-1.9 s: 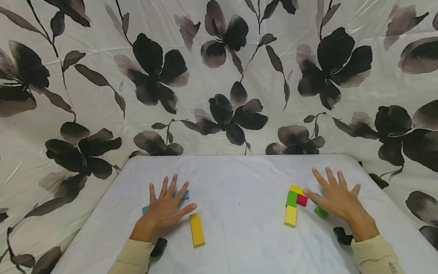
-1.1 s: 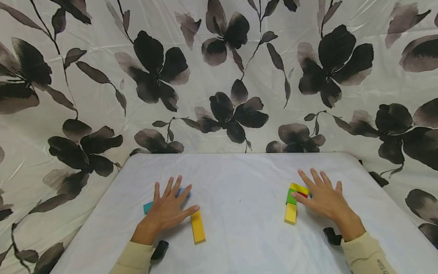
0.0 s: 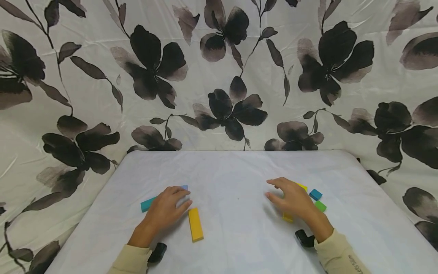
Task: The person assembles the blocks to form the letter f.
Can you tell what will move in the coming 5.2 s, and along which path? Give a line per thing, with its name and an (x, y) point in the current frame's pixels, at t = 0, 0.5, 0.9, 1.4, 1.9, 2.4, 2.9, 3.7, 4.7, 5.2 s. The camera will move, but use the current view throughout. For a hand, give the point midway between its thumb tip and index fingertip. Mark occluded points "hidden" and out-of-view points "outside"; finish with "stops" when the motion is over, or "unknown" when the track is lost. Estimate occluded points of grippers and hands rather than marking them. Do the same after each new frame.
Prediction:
long orange-yellow block: (196, 225) (196, 225) (196, 225) (196, 225) (196, 225) (196, 225) (196, 225) (196, 224) (207, 217) (219, 212)
left hand: (185, 196) (187, 200) (189, 202) (189, 205) (188, 208) (188, 209) (189, 209) (189, 208) (199, 201) (211, 195)
right hand: (260, 187) (238, 198) (223, 205) (209, 215) (198, 223) (194, 229) (192, 229) (193, 229) (205, 220) (215, 214)

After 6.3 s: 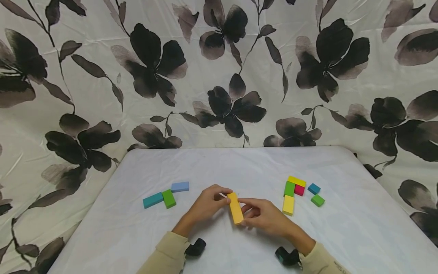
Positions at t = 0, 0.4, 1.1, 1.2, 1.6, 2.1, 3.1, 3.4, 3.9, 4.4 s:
long orange-yellow block: (235, 209) (238, 211) (242, 215) (241, 215) (242, 216) (241, 218) (242, 222) stops
left hand: (226, 195) (228, 198) (232, 203) (232, 203) (232, 204) (232, 206) (233, 213) (233, 216) stops
right hand: (233, 210) (235, 211) (238, 214) (237, 214) (238, 216) (237, 217) (237, 222) stops

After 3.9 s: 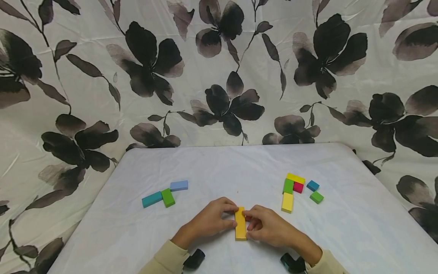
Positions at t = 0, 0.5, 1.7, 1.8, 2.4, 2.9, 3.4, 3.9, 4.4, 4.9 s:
left hand: (232, 215) (232, 216) (233, 230) (233, 231) stops
right hand: (236, 222) (238, 220) (276, 190) (278, 190) (282, 193) (280, 198) (278, 200) (278, 199) (277, 198) (275, 198)

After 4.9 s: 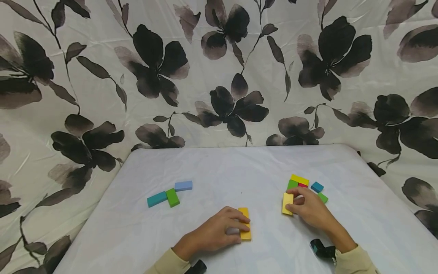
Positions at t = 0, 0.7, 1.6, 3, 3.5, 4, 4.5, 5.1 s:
short pale yellow block: (287, 204) (279, 201) (268, 190) (250, 192) (245, 194) (242, 197) stops
right hand: (279, 199) (271, 193) (261, 184) (244, 187) (239, 188) (237, 190) stops

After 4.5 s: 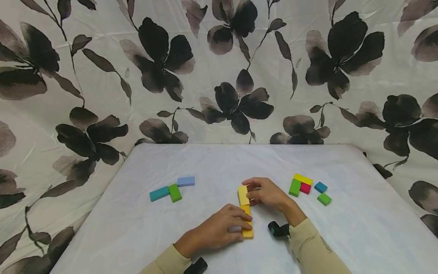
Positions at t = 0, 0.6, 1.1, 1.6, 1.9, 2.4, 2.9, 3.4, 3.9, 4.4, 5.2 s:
right hand: (238, 189) (238, 190) (239, 191) (241, 191) (241, 192) (241, 192) (243, 190) (242, 193) (242, 192) (263, 182) (288, 179)

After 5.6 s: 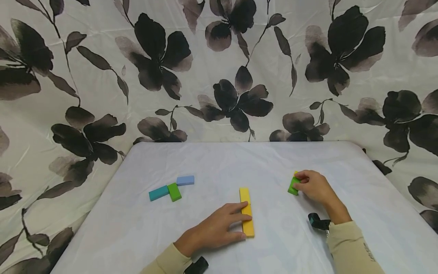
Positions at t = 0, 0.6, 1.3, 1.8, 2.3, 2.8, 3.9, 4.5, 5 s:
green rectangular block: (294, 186) (293, 189) (293, 188) (293, 187) (289, 184) (287, 180) (267, 184) (261, 188) (259, 190)
right hand: (286, 180) (285, 182) (282, 181) (282, 178) (280, 175) (281, 174) (261, 181) (256, 184) (255, 185)

